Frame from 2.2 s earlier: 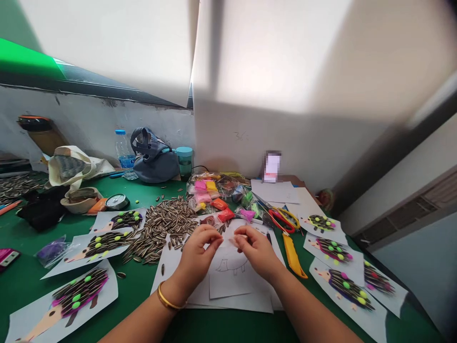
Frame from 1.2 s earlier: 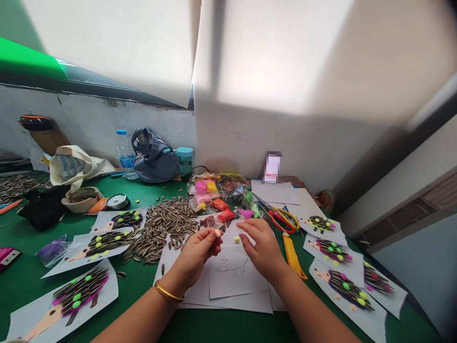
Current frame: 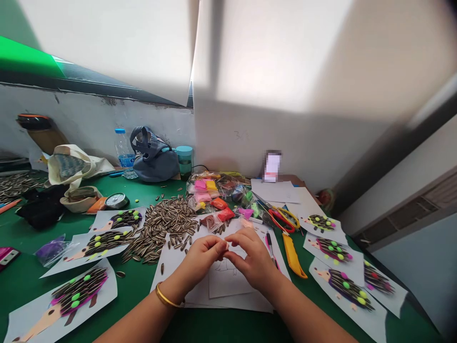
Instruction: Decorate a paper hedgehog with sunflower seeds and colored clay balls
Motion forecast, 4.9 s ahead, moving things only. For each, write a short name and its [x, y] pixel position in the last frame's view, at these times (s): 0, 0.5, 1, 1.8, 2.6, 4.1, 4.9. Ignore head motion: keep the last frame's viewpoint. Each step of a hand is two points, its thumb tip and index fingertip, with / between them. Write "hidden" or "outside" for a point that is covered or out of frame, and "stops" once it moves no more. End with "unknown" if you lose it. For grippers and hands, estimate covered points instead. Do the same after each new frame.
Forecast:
small peach clay piece: [227, 246] hidden hidden hidden [225, 245] hidden [216, 233]
larger peach clay lump: [246, 223] [246, 223] [246, 223] [246, 223] [246, 223] [232, 242] [236, 233]
left hand: [228, 242]/[227, 255] [229, 242]/[229, 250] [231, 245]/[231, 249] [230, 244]/[227, 252] [226, 240]/[224, 239] [228, 247]/[234, 244] [221, 235]/[219, 239]
right hand: [226, 252]/[225, 246] [228, 254]/[225, 241] [231, 249]/[227, 249] [231, 247]/[229, 250] [249, 226]/[249, 220] [230, 245]/[227, 244] [239, 232]/[237, 240]

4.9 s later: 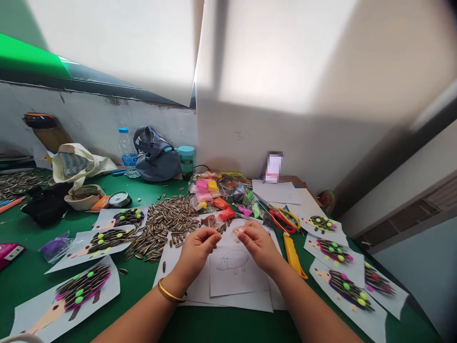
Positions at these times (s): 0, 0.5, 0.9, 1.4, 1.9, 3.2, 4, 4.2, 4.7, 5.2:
small peach clay piece: [218, 232] [218, 231] [220, 235] [221, 238] hidden hidden hidden hidden hidden [234, 250]
larger peach clay lump: [238, 232] [250, 224] [251, 225] [254, 228] stops
yellow-green clay ball: [238, 239] [238, 239] [238, 239] [238, 239] [238, 239] [237, 234] [237, 223] stops
left hand: [222, 235]/[220, 238] [219, 232]/[220, 236] [222, 234]/[222, 236] [227, 239]/[223, 235] [226, 251]/[230, 252] [223, 246]/[226, 248] [237, 254]/[234, 257] stops
right hand: [240, 232]/[238, 239] [256, 230]/[246, 217] [241, 239]/[232, 230] [252, 233]/[244, 226] [251, 249]/[252, 248] [245, 242]/[238, 236] [231, 265]/[225, 251] [234, 258]/[229, 255] [234, 257]/[228, 250] [234, 255]/[230, 251]

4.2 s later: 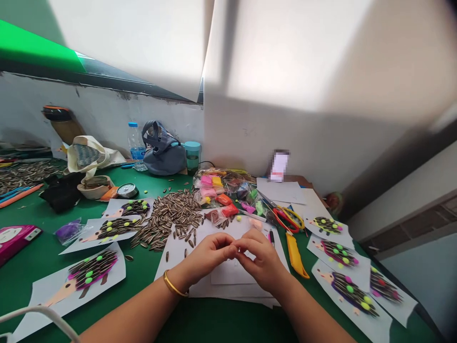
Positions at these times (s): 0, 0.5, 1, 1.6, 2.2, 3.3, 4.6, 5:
small peach clay piece: hidden hidden [235, 244] [236, 243] [235, 241] [235, 243] [227, 255] [234, 251]
left hand: [239, 250]/[239, 251] [238, 248]/[240, 252] [238, 248]/[237, 251] [236, 243]/[235, 247] [235, 241]/[231, 243] [236, 242]/[235, 243] [220, 249]/[227, 247] [222, 250]/[231, 244]
right hand: [236, 252]/[231, 249] [235, 250]/[230, 244] [236, 249]/[232, 245] [237, 244]/[237, 249] [237, 242]/[236, 246] [237, 245]/[238, 249] [231, 253]/[230, 258] [239, 248]/[239, 253]

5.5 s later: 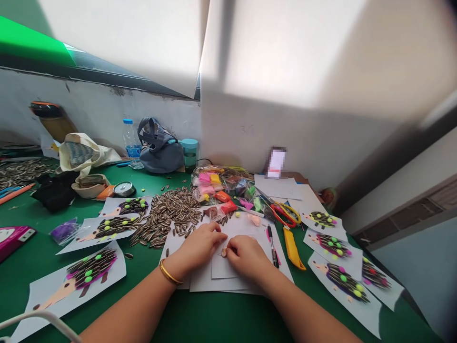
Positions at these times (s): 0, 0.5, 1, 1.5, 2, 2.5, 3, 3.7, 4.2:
left hand: [219, 243]/[228, 241] [225, 252]/[228, 240] [225, 251]/[228, 240] [225, 252]/[227, 241] [225, 252]/[227, 241] [225, 253]/[227, 240] [219, 250]/[227, 245] [219, 253]/[229, 246] [220, 251]/[229, 251]
right hand: [228, 249]/[226, 255] [231, 246]/[233, 253] [236, 254]/[225, 253] [236, 253]/[224, 251] [237, 254]/[222, 252] [239, 252]/[224, 249] [241, 249]/[228, 247] [237, 257]/[238, 247] [239, 253]/[238, 249]

